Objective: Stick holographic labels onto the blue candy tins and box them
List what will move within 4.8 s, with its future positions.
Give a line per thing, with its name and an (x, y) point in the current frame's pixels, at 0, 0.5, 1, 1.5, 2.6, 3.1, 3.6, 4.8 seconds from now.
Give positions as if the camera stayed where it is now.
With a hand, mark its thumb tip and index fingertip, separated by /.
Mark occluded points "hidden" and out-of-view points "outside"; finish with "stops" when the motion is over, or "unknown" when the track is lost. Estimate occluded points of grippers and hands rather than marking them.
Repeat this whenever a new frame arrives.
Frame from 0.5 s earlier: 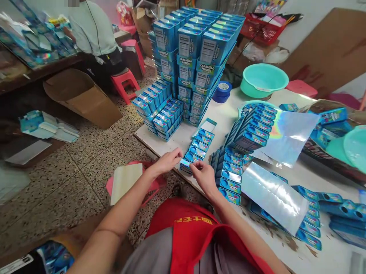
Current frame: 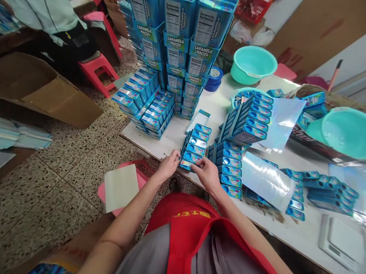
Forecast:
holographic label sheet: (268, 181) (268, 181) (273, 182) (253, 178) (268, 182) stops
holographic label: hidden hidden hidden hidden (298, 185) (328, 192) (193, 159) hidden
left hand: (178, 160)/(180, 160) (184, 169)/(180, 158) (310, 180)/(310, 172) (286, 178)/(284, 166) (281, 178)/(282, 166) (328, 190)/(316, 187) (188, 157)/(189, 156) (212, 151)/(206, 141)

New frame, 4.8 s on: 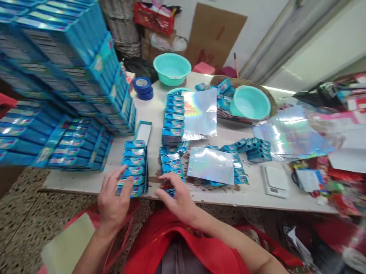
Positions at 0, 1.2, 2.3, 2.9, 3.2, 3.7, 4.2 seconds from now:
holographic label: hidden hidden (171, 174) (129, 172) (129, 173) (131, 170) (131, 170)
left hand: (132, 176)/(128, 165) (220, 167)/(217, 152) (168, 175)/(170, 176) (119, 173)/(124, 171) (116, 176)/(123, 170) (173, 168)/(173, 155) (219, 170)/(219, 157)
right hand: (161, 185)/(163, 176) (223, 156)/(222, 151) (176, 172)/(179, 172) (132, 171)/(135, 174) (134, 170)/(143, 165) (210, 157)/(209, 151) (221, 155)/(218, 151)

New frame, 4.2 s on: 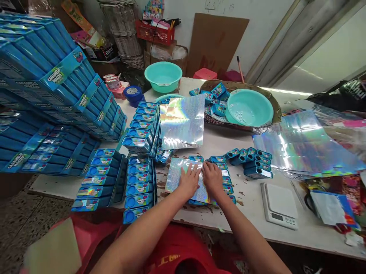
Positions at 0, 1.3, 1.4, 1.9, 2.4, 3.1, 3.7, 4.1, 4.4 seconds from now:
holographic label sheet: (186, 179) (185, 188) (185, 188) (185, 188) (185, 188) (189, 181) (196, 183) (189, 186) (189, 186)
holographic label: hidden (78, 188) (77, 190) (98, 174) (99, 172) stops
holographic label: hidden hidden hidden hidden hidden hidden (204, 175) (172, 181) (93, 180)
left hand: (199, 187)/(201, 171) (60, 194)/(65, 199) (64, 191)/(68, 195) (85, 173)/(92, 170) (77, 172)/(98, 175) (199, 191)/(200, 174) (196, 186)/(198, 173) (168, 184)/(170, 185) (84, 184)/(94, 183)
right hand: (203, 169)/(201, 164) (67, 196)/(96, 178) (62, 194)/(85, 190) (99, 174)/(100, 180) (102, 171)/(104, 171) (200, 166)/(198, 161) (206, 174)/(206, 177) (172, 182)/(176, 182) (96, 175)/(103, 176)

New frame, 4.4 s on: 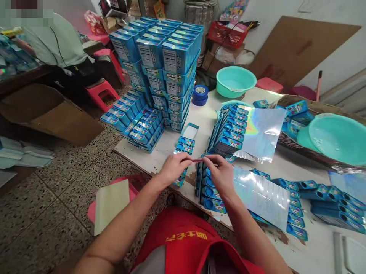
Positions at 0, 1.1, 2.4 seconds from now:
holographic label: (197, 160) (185, 146) (193, 146)
right hand: (205, 157)/(203, 159) (193, 151)/(198, 142) (308, 191)/(307, 194)

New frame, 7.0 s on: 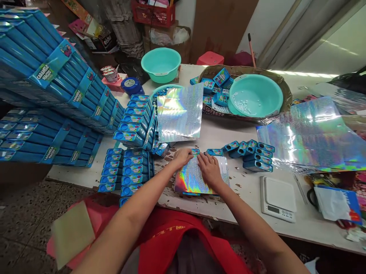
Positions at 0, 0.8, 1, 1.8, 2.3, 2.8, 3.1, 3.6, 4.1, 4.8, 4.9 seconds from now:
holographic label sheet: (199, 175) (203, 176) (203, 176) (203, 176) (203, 176) (200, 178) (202, 177) (200, 177) (192, 179) stops
holographic label: hidden (186, 179) (148, 196) (128, 205) (126, 205) hidden hidden hidden hidden (121, 201) (121, 201)
holographic label: hidden hidden hidden hidden hidden hidden hidden (192, 163) (189, 174) (127, 192) (130, 192)
left hand: (193, 156)/(191, 156) (188, 183)/(190, 185) (145, 197)/(151, 197) (120, 204)/(122, 203) (128, 220)/(127, 199) (185, 163)/(183, 155) (184, 160)/(185, 159) (183, 160)/(183, 159) (186, 172)/(189, 163) (120, 192)/(123, 192) (122, 191)/(126, 190)
right hand: (199, 163)/(197, 156) (189, 179)/(193, 179) (151, 196)/(157, 196) (130, 203)/(138, 201) (133, 202)/(145, 193) (192, 159)/(192, 154) (192, 160)/(193, 156) (193, 164)/(193, 165) (190, 176)/(193, 178) (131, 190)/(137, 191) (133, 190)/(142, 187)

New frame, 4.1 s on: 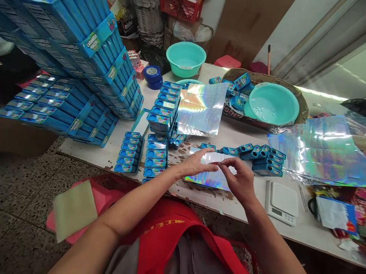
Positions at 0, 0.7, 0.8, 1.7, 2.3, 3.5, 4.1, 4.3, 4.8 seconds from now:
holographic label sheet: (210, 170) (210, 170) (210, 170) (213, 169) (211, 168) (198, 170) (210, 168) (212, 172) (212, 171)
holographic label: (216, 163) (150, 172) (152, 173) hidden hidden (151, 168) stops
holographic label: hidden hidden hidden hidden (213, 161) (137, 163) (154, 154) stops
left hand: (213, 160)/(215, 153) (143, 171)/(144, 172) (143, 172)/(145, 171) (202, 149)/(201, 150) (201, 147)/(201, 145) (141, 165)/(145, 164) (189, 148)/(192, 142) (196, 150)/(197, 149) (194, 148)/(194, 150)
right hand: (221, 163)/(222, 166) (155, 171)/(160, 173) (157, 171)/(165, 169) (204, 152)/(204, 146) (216, 162)/(215, 163) (158, 161)/(168, 157) (205, 150)/(205, 145) (199, 151)/(201, 144) (201, 154)/(200, 155)

